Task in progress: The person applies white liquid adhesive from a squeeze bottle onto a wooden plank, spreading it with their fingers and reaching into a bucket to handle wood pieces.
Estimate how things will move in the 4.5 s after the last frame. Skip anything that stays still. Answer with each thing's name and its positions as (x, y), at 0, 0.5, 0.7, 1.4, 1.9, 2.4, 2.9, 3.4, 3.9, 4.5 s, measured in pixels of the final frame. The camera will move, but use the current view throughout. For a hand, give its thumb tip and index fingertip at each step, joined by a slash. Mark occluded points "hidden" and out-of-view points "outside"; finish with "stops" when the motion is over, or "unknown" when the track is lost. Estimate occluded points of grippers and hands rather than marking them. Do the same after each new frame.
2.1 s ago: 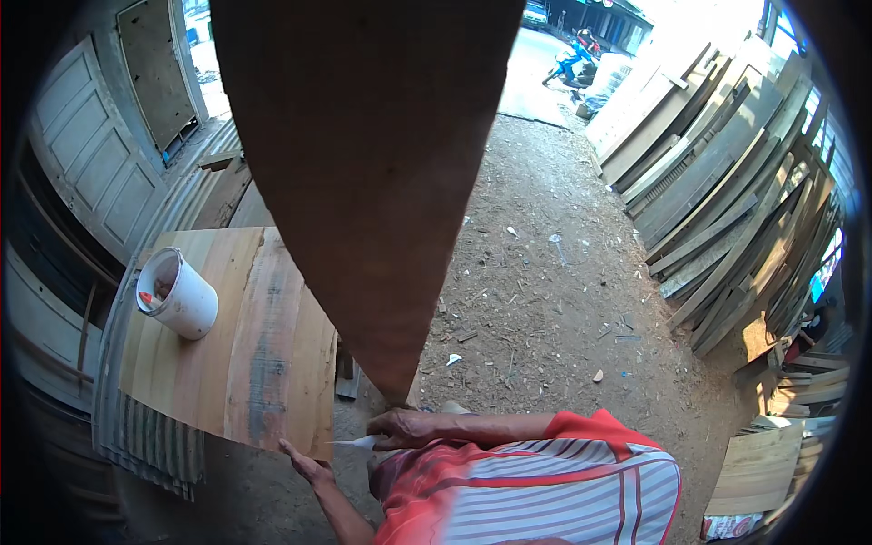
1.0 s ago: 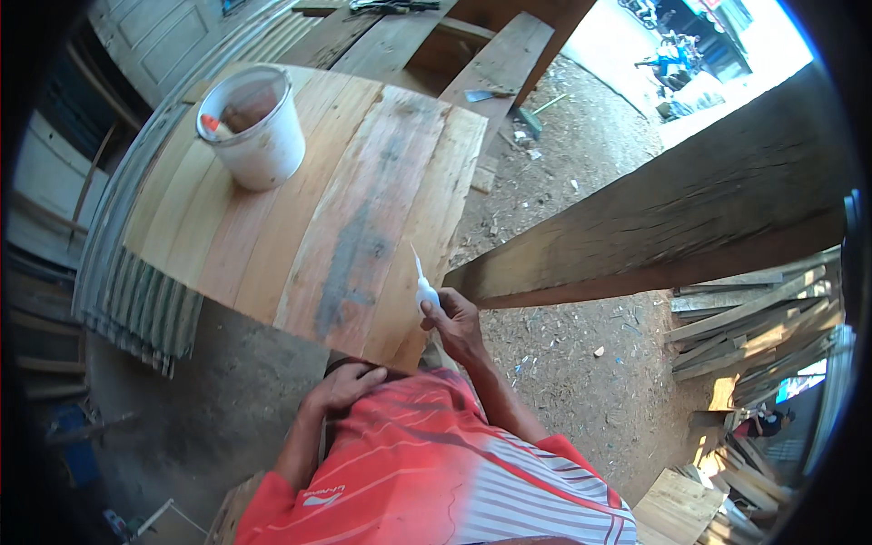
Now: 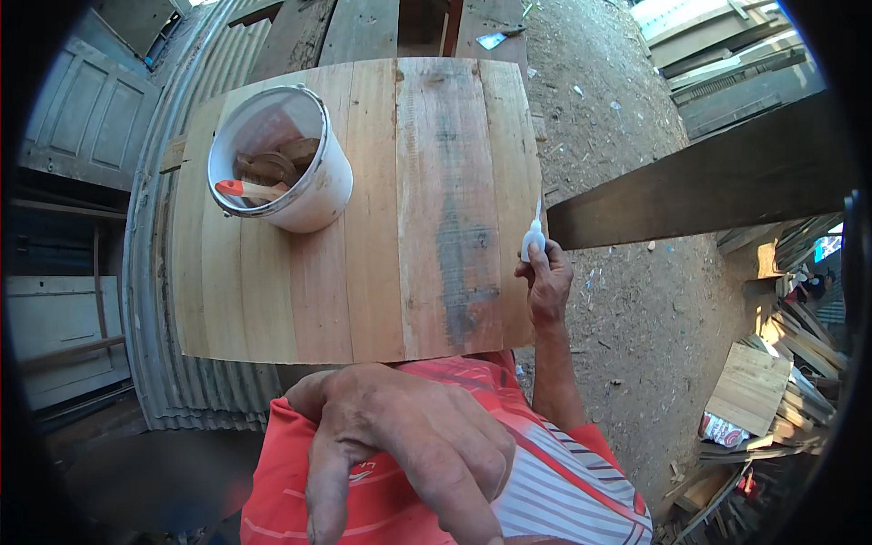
small white squeeze glue bottle: (534, 237) (520, 179) (517, 181) (512, 172) (512, 173) (513, 173) (512, 172) (514, 178) stops
left hand: (284, 534)/(498, 544) (459, 245)/(440, 202) (435, 237)/(425, 206) stops
right hand: (536, 244)/(527, 243) (522, 180)/(517, 188) (519, 181)/(515, 192) (514, 172)/(512, 186) (513, 173)/(513, 185) (513, 173)/(514, 186) (513, 171)/(513, 185) (514, 178)/(513, 190) (515, 180)/(513, 194) (514, 184)/(512, 199)

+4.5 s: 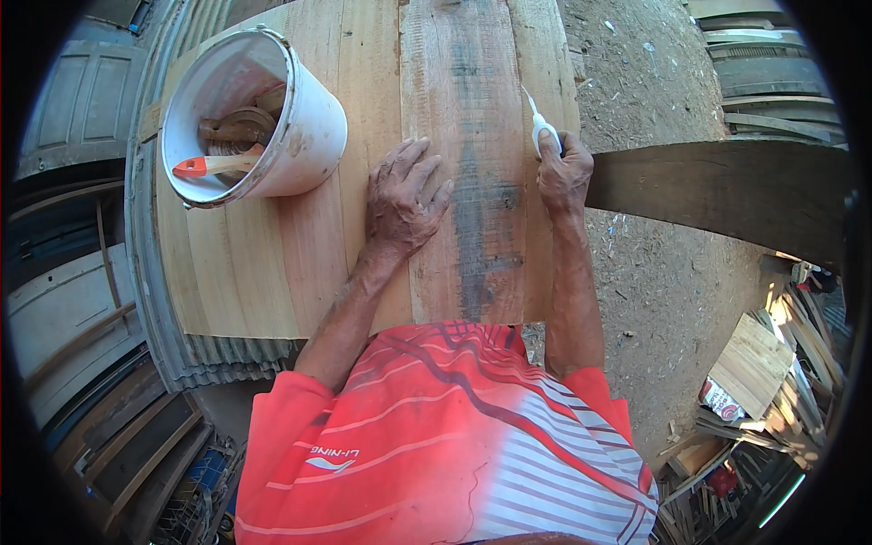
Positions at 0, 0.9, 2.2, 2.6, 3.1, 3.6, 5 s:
small white squeeze glue bottle: (542, 128) (543, 141) (544, 146) (543, 144) (543, 144) (543, 150) (542, 158)
right hand: (543, 130)/(539, 146) (545, 144)/(539, 159) (544, 148)/(540, 161) (544, 145)/(539, 158) (543, 145)/(540, 158) (543, 153)/(538, 164) (544, 161)/(540, 173)

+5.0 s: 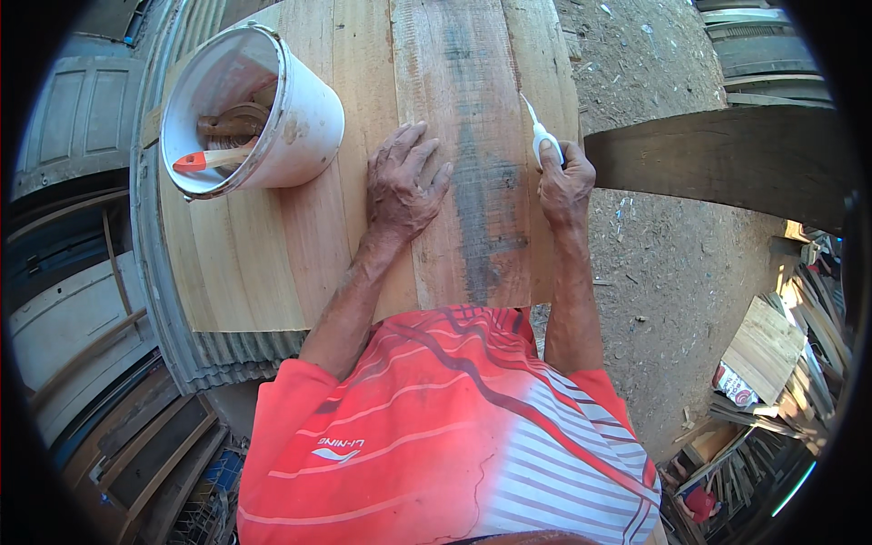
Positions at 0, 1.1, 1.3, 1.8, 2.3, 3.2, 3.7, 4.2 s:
small white squeeze glue bottle: (542, 138) (542, 145) (542, 146) (542, 146) (543, 153) (543, 157) (544, 163) (544, 165)
right hand: (544, 140)/(541, 153) (543, 147)/(540, 159) (544, 147)/(539, 160) (544, 149)/(540, 160) (545, 156)/(542, 168) (545, 163)/(540, 177) stops

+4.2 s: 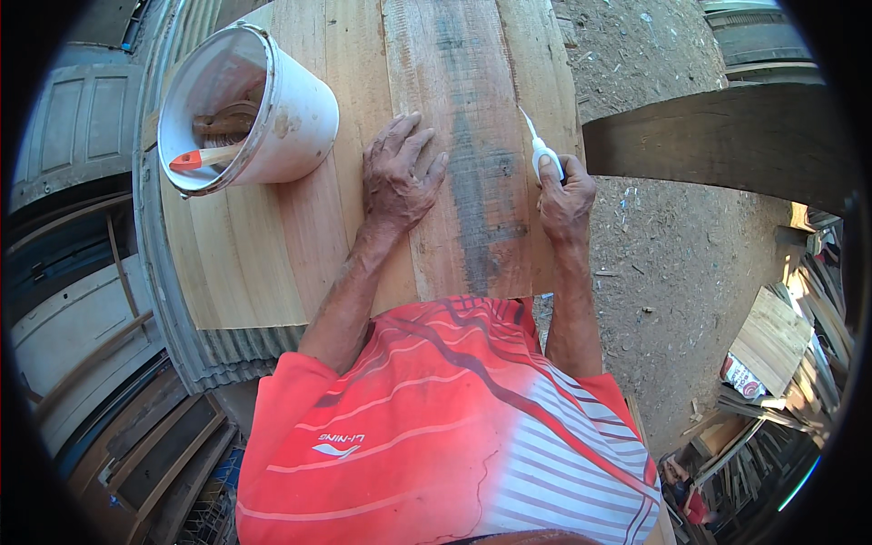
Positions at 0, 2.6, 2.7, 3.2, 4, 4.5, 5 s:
small white squeeze glue bottle: (542, 153) (544, 169) (544, 169) (546, 177) (547, 184) (546, 184) (547, 192)
right hand: (543, 157)/(540, 170) (546, 175)/(542, 189) (546, 175)/(542, 189) (548, 183)/(545, 196) (548, 191)/(544, 203) (548, 190)/(544, 202) (548, 197)/(545, 211)

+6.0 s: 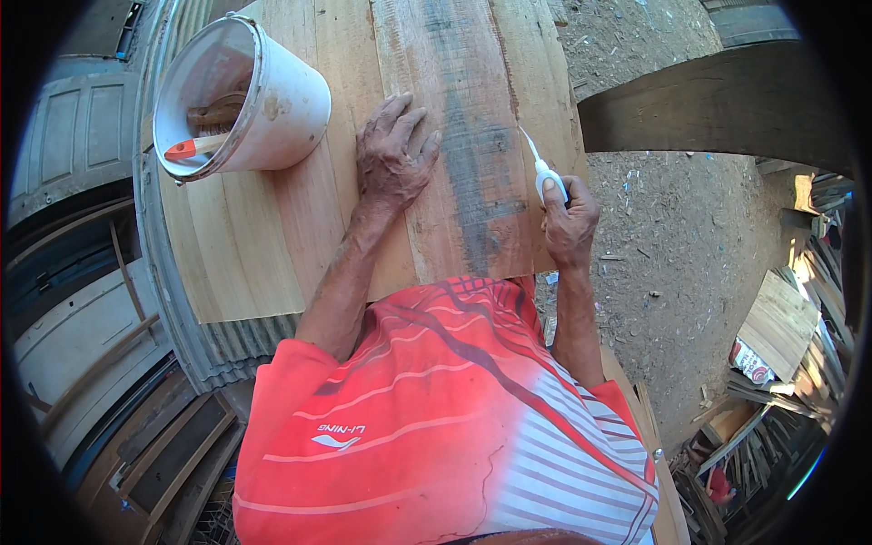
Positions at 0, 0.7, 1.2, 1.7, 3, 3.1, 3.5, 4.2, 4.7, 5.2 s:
small white squeeze glue bottle: (545, 174) (545, 173) (547, 181) (546, 180) (545, 183) (545, 184) (551, 182) (563, 190) (542, 194) (569, 197)
right hand: (548, 180)/(544, 192) (547, 179)/(543, 192) (548, 187)/(546, 200) (547, 186)/(544, 197) (547, 189)/(543, 200) (548, 189)/(544, 201) (555, 188)/(548, 198) (571, 192)/(559, 201) (557, 208)/(542, 192) (577, 202)/(565, 202)

